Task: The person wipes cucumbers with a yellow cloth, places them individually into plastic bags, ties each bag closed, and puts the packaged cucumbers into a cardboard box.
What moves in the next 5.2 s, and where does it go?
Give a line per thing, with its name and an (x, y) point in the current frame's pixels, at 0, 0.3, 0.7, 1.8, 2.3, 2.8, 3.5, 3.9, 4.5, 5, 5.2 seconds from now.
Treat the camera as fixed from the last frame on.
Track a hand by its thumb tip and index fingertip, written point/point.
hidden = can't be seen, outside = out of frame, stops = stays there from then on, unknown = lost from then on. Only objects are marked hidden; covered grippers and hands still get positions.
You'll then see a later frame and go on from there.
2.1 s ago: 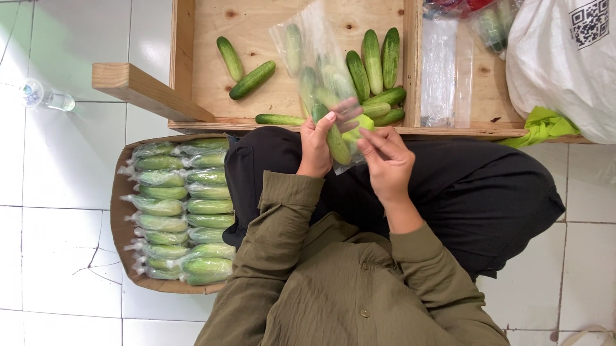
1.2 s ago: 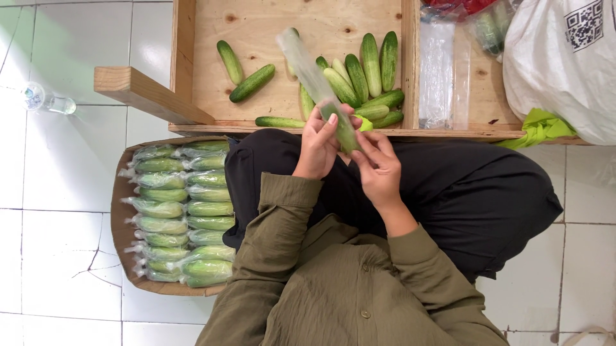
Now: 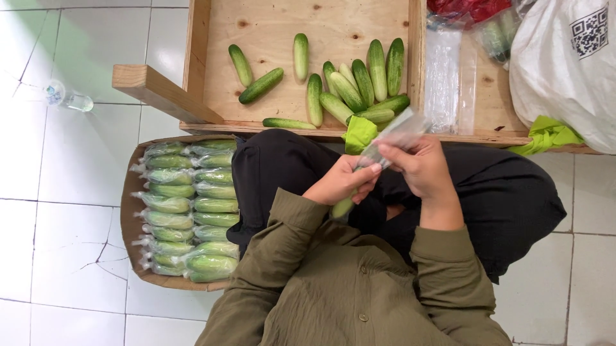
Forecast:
cucumber in clear plastic bag: (352, 190) (349, 201) (354, 221) (376, 200) (359, 161) (362, 159) (385, 174) (380, 188) (365, 192) (344, 204) (344, 206)
left hand: (378, 168)/(373, 183) (373, 171)/(364, 188) (383, 187)/(372, 207) (401, 190)/(405, 186) (368, 134)/(366, 135) (361, 140)/(359, 138) (380, 167)/(373, 154) (379, 172)/(375, 160) (369, 155)/(368, 152) (367, 166)/(372, 158) (370, 167)/(375, 156)
right hand: (379, 146)/(382, 144) (432, 140)/(413, 117) (404, 160)/(401, 156) (439, 146)/(451, 140) (345, 147)/(350, 153) (368, 146)/(363, 149) (383, 150)/(388, 152) (378, 163)/(376, 146) (377, 158)/(377, 162) (371, 163)/(371, 159) (376, 155)/(376, 157)

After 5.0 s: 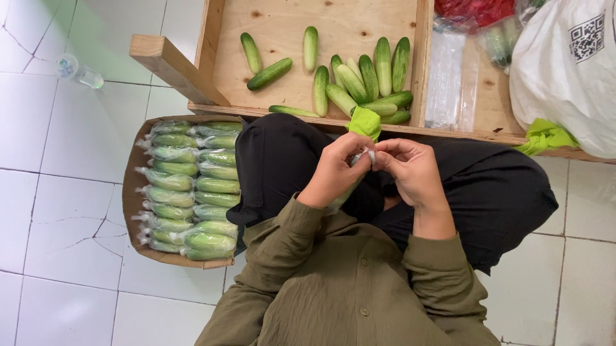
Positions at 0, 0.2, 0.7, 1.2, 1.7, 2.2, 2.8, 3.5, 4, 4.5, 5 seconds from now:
cucumber in clear plastic bag: (346, 189) (345, 191) (321, 191) (274, 197) (216, 213) (198, 219) (184, 209) (172, 204) (191, 216) (202, 222) (208, 219)
yellow-green cloth: (365, 123) (365, 123) (363, 127) (365, 129) (370, 129) (370, 128) (370, 129) (358, 136) stops
left hand: (370, 153)/(376, 145) (373, 155)/(378, 144) (329, 148)/(337, 134) (267, 154)/(272, 137) (190, 171)/(196, 156) (166, 178)/(173, 159) (149, 178)/(152, 162) (136, 195)/(136, 189) (172, 214)/(170, 215) (193, 224)/(188, 225) (186, 197)/(172, 193)
right hand: (374, 151)/(375, 147) (379, 144)/(379, 147) (372, 137)/(371, 142) (372, 125)/(384, 130) (378, 125)/(390, 126) (378, 124)/(388, 127) (376, 126)/(393, 130) (188, 159)/(186, 153) (198, 220)/(194, 207) (215, 224)/(217, 220) (176, 190)/(169, 175)

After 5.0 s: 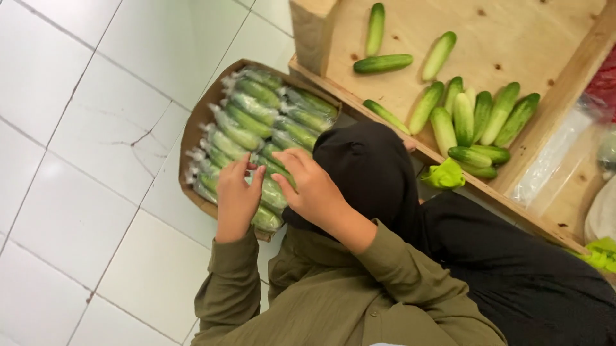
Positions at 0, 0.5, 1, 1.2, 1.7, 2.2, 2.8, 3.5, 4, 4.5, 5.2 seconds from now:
yellow-green cloth: (444, 174) (443, 174) (434, 174) (430, 174) (420, 181) (415, 185) (408, 186) (408, 187) (406, 189) (409, 189) (501, 187)
large pale-tipped cucumber: (470, 102) (470, 102) (470, 102) (470, 102) (470, 102) (523, 115) (469, 117) (460, 112) (461, 117) (490, 125) (536, 142)
left hand: (265, 170)/(250, 157) (445, 146)/(445, 118) (478, 134)/(471, 122) (464, 127)/(464, 108) (471, 129)/(467, 103) (521, 129)/(547, 93) (464, 125)/(459, 100) (468, 126)/(473, 116) (465, 120)/(474, 95) (490, 128)/(499, 112) (557, 112)/(559, 112)
right hand: (276, 174)/(274, 154) (439, 174)/(453, 159) (432, 183)/(449, 168) (432, 180)/(445, 170) (410, 194)/(421, 181) (441, 191)/(443, 193) (425, 198)/(427, 197) (429, 194)/(430, 193) (428, 196)/(428, 194) (421, 201)/(431, 193) (539, 215)/(575, 192)

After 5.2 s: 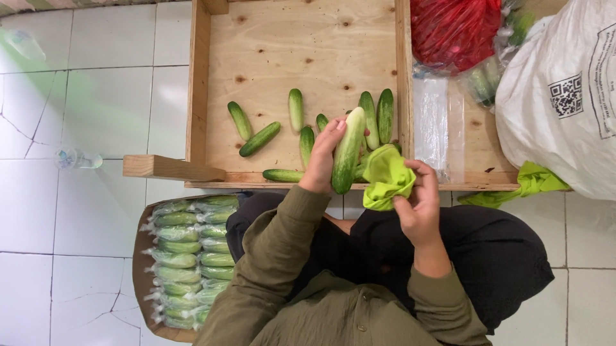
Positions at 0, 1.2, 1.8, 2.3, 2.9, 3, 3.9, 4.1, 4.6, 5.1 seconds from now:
yellow-green cloth: (387, 178) (368, 171) (337, 177) (348, 158) (323, 190) (322, 194) (365, 165) (344, 177) (334, 208) (361, 164)
large pale-tipped cucumber: (348, 150) (352, 191) (340, 178) (348, 184) (322, 162) (319, 163) (352, 194) (344, 181) (340, 174) (360, 190)
left hand: (342, 123)/(356, 116) (351, 158)/(364, 157) (335, 151)/(349, 154) (339, 154)/(355, 156) (301, 143)/(308, 128) (297, 144)/(303, 127) (350, 160)/(358, 144) (331, 151)/(341, 137) (324, 150)/(332, 134) (352, 165)/(366, 152)
right hand: (398, 197)/(407, 166) (370, 154)/(367, 143) (340, 168)/(355, 138) (357, 144)/(351, 155) (327, 190)/(337, 162) (327, 192)/(336, 162) (382, 151)/(369, 171) (355, 162)/(343, 168) (339, 196)/(349, 172) (372, 150)/(367, 162)

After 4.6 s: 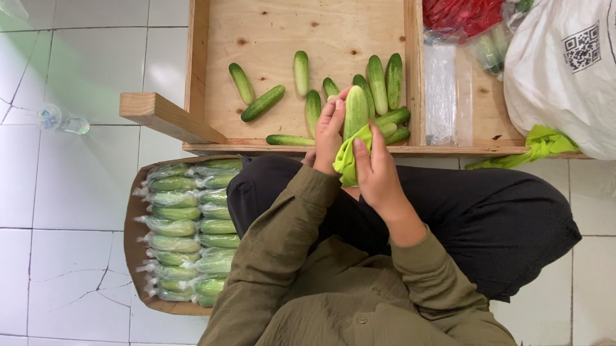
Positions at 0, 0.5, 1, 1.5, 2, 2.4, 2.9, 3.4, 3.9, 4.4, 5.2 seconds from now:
yellow-green cloth: (351, 157) (378, 114) (349, 139) (349, 151) (386, 113) (378, 121) (345, 141) (337, 154) (384, 117) (332, 155) (371, 123)
large pale-tipped cucumber: (355, 127) (374, 146) (353, 121) (354, 117) (370, 141) (369, 138) (344, 118) (344, 116) (369, 140) (330, 115) (363, 136)
left hand: (339, 100)/(346, 86) (365, 121)/(380, 107) (335, 107)/(344, 99) (339, 102)/(345, 98) (366, 118)/(379, 104) (366, 120)/(380, 104) (327, 107)/(343, 100) (329, 100)/(343, 85) (370, 118)/(376, 93) (308, 96)/(317, 83) (363, 112)/(369, 98)
right hand: (359, 139)/(366, 120) (391, 96)/(383, 112) (365, 124)/(371, 99) (359, 139)/(370, 103) (404, 95)/(387, 113) (392, 97)/(379, 108) (353, 122)/(352, 101) (344, 135)/(353, 102) (401, 92)/(381, 113) (344, 129)/(336, 120) (393, 90)/(385, 97)

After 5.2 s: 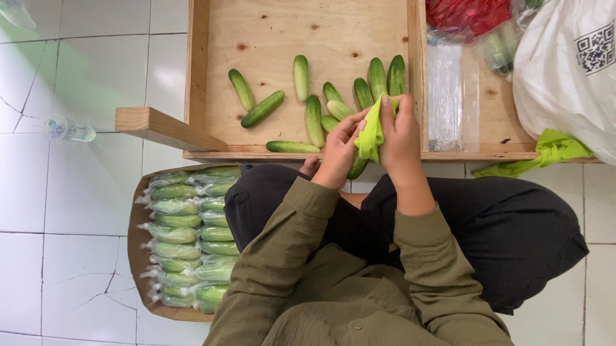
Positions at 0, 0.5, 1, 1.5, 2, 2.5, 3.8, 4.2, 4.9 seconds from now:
yellow-green cloth: (372, 131) (376, 130) (339, 164) (356, 150) (374, 139) (341, 154) (364, 148) (335, 177) (363, 158)
large pale-tipped cucumber: (364, 144) (368, 147) (336, 123) (363, 128) (367, 142) (335, 132) (358, 143) (320, 128) (334, 130)
left hand: (364, 121)/(371, 106) (364, 123)/(375, 112) (312, 108)/(325, 98) (338, 108)/(356, 106) (367, 121)/(372, 113) (327, 108)/(339, 107) (360, 122)/(367, 99) (295, 104)/(311, 92) (313, 109)/(323, 96)
right hand: (395, 98)/(387, 104) (395, 93)/(376, 107) (346, 143)/(352, 118) (361, 118)/(370, 101) (392, 91)/(379, 115) (343, 118)/(340, 111) (376, 97)/(353, 93) (329, 141)/(332, 128) (384, 121)/(383, 123)

